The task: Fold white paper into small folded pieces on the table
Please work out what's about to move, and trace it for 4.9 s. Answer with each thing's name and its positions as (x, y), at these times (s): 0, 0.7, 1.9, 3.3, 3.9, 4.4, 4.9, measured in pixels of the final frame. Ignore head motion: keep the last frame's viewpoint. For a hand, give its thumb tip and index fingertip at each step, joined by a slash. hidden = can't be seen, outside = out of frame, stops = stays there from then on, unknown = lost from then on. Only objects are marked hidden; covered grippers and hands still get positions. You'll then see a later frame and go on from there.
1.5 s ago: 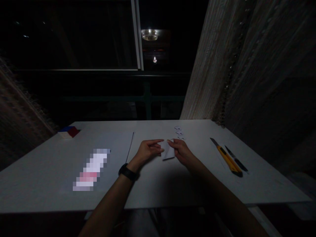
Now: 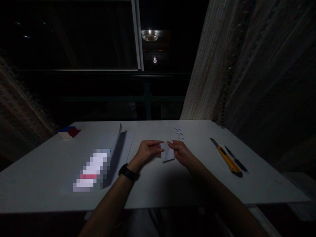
small folded white paper: (167, 152) (167, 152) (167, 152) (163, 150) (163, 149) (160, 162) (158, 157)
left hand: (164, 150)/(163, 143) (164, 150)/(163, 142) (163, 146)/(162, 143) (158, 142)/(157, 142) (157, 142)/(156, 142) (164, 148)/(161, 151) (161, 143)/(157, 148)
right hand: (167, 143)/(168, 146) (168, 143)/(169, 146) (167, 143)/(167, 146) (165, 143)/(167, 148) (166, 142)/(168, 149) (160, 153)/(165, 158) (162, 151)/(164, 156)

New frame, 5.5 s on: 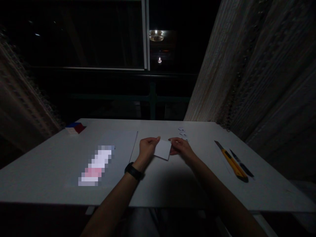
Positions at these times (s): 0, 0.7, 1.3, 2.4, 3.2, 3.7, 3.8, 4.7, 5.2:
small folded white paper: (162, 149) (175, 158) (181, 149) (160, 149) (172, 160) (176, 152) (175, 152) (167, 149) (169, 147)
left hand: (160, 138)/(159, 143) (171, 152)/(169, 154) (168, 146)/(168, 148) (159, 138)/(154, 146) (169, 151)/(168, 155) (166, 148)/(167, 148) (166, 146)/(166, 145) (161, 142)/(161, 143) (164, 148)/(164, 143)
right hand: (172, 141)/(171, 143) (170, 145)/(175, 149) (180, 138)/(183, 142) (177, 142)/(174, 144) (169, 147)/(171, 150) (175, 141)/(177, 145) (175, 141)/(177, 145) (171, 155)/(167, 142) (171, 142)/(170, 145)

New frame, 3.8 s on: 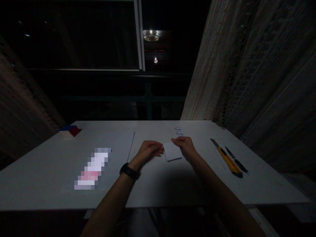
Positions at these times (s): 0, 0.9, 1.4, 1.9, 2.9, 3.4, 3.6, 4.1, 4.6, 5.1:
small folded white paper: (172, 151) (164, 149) (166, 147) (159, 142) (164, 141) (163, 141) (163, 141) (165, 144) stops
left hand: (162, 146)/(163, 145) (158, 142)/(158, 143) (161, 148)/(161, 143) (158, 141)/(155, 146) (163, 144)/(163, 147) (164, 145)/(161, 147) (163, 146)/(162, 147) (162, 147)/(161, 145) (160, 146)/(160, 144) (163, 147)/(161, 142)
right hand: (172, 140)/(174, 145) (168, 154)/(164, 142) (168, 142)/(167, 144) (168, 146)/(166, 137) (165, 145)/(164, 147) (166, 143)/(168, 143) (166, 143)/(169, 139) (167, 144)/(170, 143) (163, 151)/(164, 145) (165, 145)/(164, 143)

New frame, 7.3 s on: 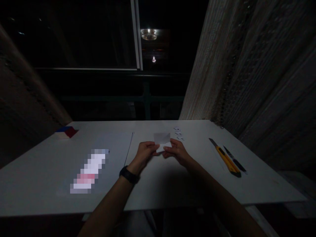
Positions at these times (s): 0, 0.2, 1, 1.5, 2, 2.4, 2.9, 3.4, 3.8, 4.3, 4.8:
small folded white paper: (162, 142) (165, 143) (167, 145) (167, 146) (168, 145) (170, 146) (171, 146) (171, 147) (168, 146) stops

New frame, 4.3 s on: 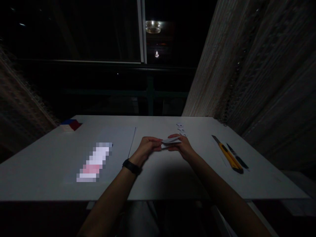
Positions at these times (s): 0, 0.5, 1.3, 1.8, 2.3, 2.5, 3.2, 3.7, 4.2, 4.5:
small folded white paper: (170, 142) (170, 143) (167, 138) (167, 135) (167, 135) (167, 135) (166, 136) (166, 137) (165, 140) (164, 139)
right hand: (170, 144)/(169, 139) (170, 144)/(169, 139) (165, 145)/(167, 135) (162, 146)/(165, 136) (163, 145)/(166, 138) (162, 145)/(166, 138) (168, 138)/(171, 133) (168, 139)/(169, 134) (167, 141)/(169, 137) (167, 141)/(168, 139)

